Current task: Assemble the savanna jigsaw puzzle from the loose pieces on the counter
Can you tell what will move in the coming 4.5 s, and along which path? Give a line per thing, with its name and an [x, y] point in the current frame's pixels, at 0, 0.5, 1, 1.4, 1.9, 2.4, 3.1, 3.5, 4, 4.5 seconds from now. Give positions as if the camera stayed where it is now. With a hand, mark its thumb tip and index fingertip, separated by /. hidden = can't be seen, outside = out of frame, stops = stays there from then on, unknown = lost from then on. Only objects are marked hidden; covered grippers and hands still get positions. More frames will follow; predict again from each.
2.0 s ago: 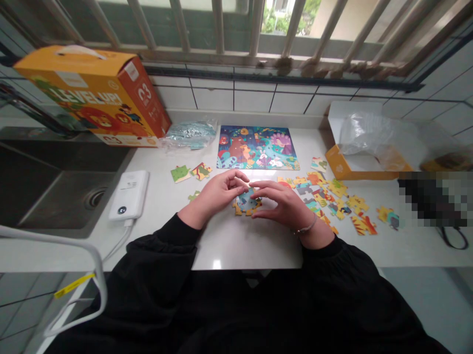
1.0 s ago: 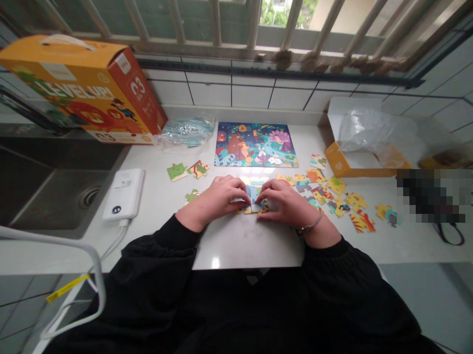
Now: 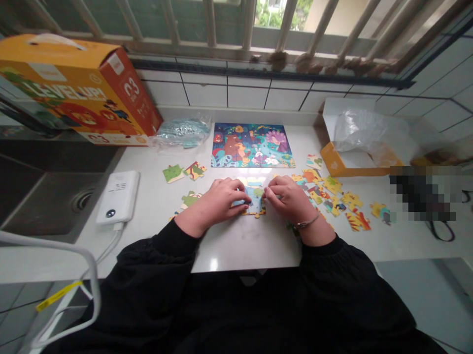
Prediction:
left hand: [247, 208]/[249, 204] [235, 191]/[239, 190] [233, 190]/[237, 190] [234, 192]/[238, 192] [233, 193]/[236, 194] [234, 193]/[236, 195] [233, 193]/[237, 194] [188, 156]/[188, 151] [169, 167]/[165, 164] [181, 179]/[166, 174]
right hand: [265, 189]/[264, 200] [293, 175]/[291, 197] [291, 173]/[293, 196] [292, 171]/[293, 194] [315, 171]/[305, 195] [293, 231]/[301, 220] [288, 226]/[296, 216] [294, 227]/[297, 223] [300, 228]/[302, 230] [299, 228]/[302, 229]

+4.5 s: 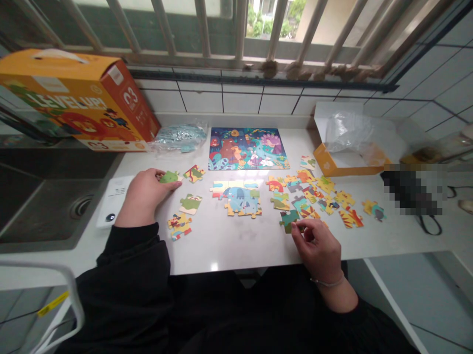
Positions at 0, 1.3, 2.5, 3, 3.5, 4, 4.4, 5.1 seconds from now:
dark green and teal puzzle piece: [290, 221] [290, 221] [296, 222] [296, 222] [296, 222] [285, 224] [282, 225] [356, 218]
light green puzzle piece: [169, 178] [207, 181] [203, 189] [182, 179] [172, 179] [168, 181] stops
left hand: [179, 183]/[165, 178] [213, 180]/[208, 166] [202, 182]/[204, 180] [175, 174]/[178, 172] [168, 175]/[169, 168] [227, 199]/[234, 197] [222, 197]/[229, 197] [226, 201]/[226, 197]
right hand: [294, 226]/[296, 228] [291, 226]/[295, 231] [307, 222]/[308, 217] [306, 222]/[307, 217] [306, 222]/[307, 217] [290, 224]/[293, 224] [285, 226]/[290, 229] [369, 214]/[372, 220]

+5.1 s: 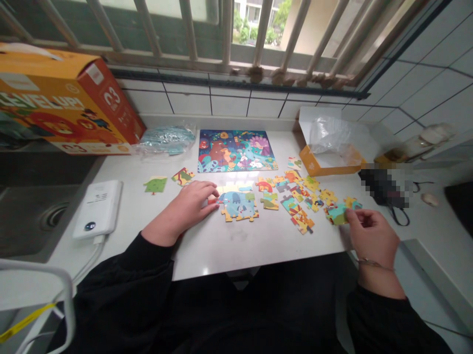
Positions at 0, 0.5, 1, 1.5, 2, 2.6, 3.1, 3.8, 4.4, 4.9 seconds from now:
gray, teal and yellow puzzle piece: hidden hidden hidden hidden [289, 198] [287, 217] [279, 229] [285, 224] stops
yellow puzzle piece with red stripes: [170, 232] [170, 232] [170, 232] [170, 232] [170, 232] [170, 232] [170, 232] [170, 232] [168, 229] [194, 223]
left hand: [216, 204]/[216, 200] [211, 193]/[211, 192] [196, 190]/[194, 192] [198, 192]/[195, 194] [198, 191]/[194, 194] [198, 191]/[194, 194] [171, 170]/[175, 172] [145, 168]/[155, 174] [174, 236]/[165, 222] [195, 224]/[185, 228]
right hand: [349, 210]/[353, 215] [292, 195]/[294, 192] [287, 190]/[288, 193] [283, 187]/[287, 188] [288, 198]/[291, 198] [295, 224]/[299, 224] [288, 235]/[292, 235] [296, 231]/[300, 234] [301, 233]/[301, 240] [300, 233]/[298, 239]

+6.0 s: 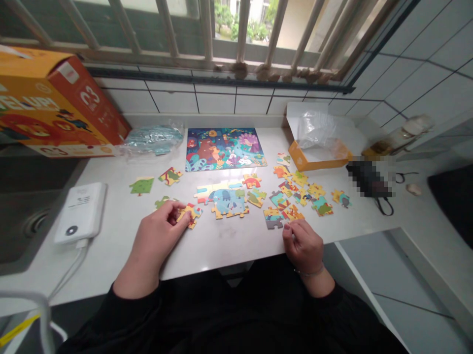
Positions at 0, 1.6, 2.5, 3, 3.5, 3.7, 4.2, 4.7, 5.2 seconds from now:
yellow puzzle piece with red stripes: [190, 214] [183, 216] [183, 216] [183, 216] [183, 216] [183, 216] [183, 214] [190, 218] [212, 212]
right hand: [287, 227]/[285, 235] [320, 219]/[321, 219] [321, 224]/[323, 224] stops

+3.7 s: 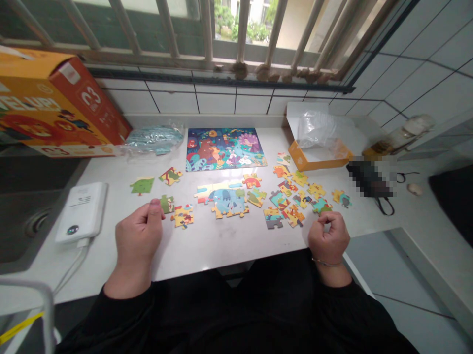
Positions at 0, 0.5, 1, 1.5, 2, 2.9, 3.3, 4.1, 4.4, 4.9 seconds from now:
yellow puzzle piece with red stripes: [183, 215] [183, 214] [190, 218] [211, 212] [212, 210] [206, 212] stops
left hand: [157, 206]/[161, 220] [191, 216]/[181, 209] [200, 224]/[191, 210] [217, 217]/[210, 204] [212, 214]/[212, 204] [274, 205]/[270, 208] [335, 148]/[317, 159] [194, 171]/[185, 184] [197, 190]/[194, 194] [196, 195]/[195, 192]
right hand: [319, 222]/[319, 224] [319, 222]/[319, 224] [319, 223]/[319, 224] [319, 223]/[319, 224] [320, 222]/[318, 224] [318, 221]/[316, 224] [318, 221]/[315, 223] [293, 227]/[288, 221] [280, 232]/[281, 215] [278, 229]/[278, 220]

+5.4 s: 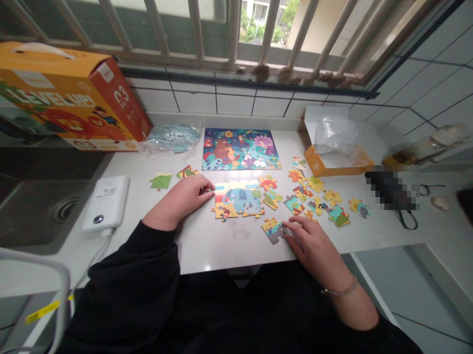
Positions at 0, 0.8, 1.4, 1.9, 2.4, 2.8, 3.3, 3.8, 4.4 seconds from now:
yellow puzzle piece with red stripes: [222, 210] [222, 210] [222, 210] [222, 210] [206, 212] [203, 208] [203, 207] [204, 207] [206, 210]
orange and yellow animal puzzle piece: hidden [306, 225] [299, 244] [258, 218] [220, 208] [222, 211] stops
left hand: [212, 193]/[212, 194] [212, 193]/[211, 194] [212, 192]/[210, 194] [210, 186]/[208, 190] [212, 206]/[211, 200] [208, 215]/[206, 204] [210, 214]/[212, 202] [213, 215]/[210, 209] [216, 207]/[216, 200]
right hand: [288, 235]/[284, 225] [302, 233]/[310, 221] [308, 256]/[297, 241] [273, 233]/[259, 223] [225, 216]/[224, 212] [238, 212]/[232, 208] [238, 211]/[233, 207] [237, 211]/[233, 207] [254, 213]/[243, 206]

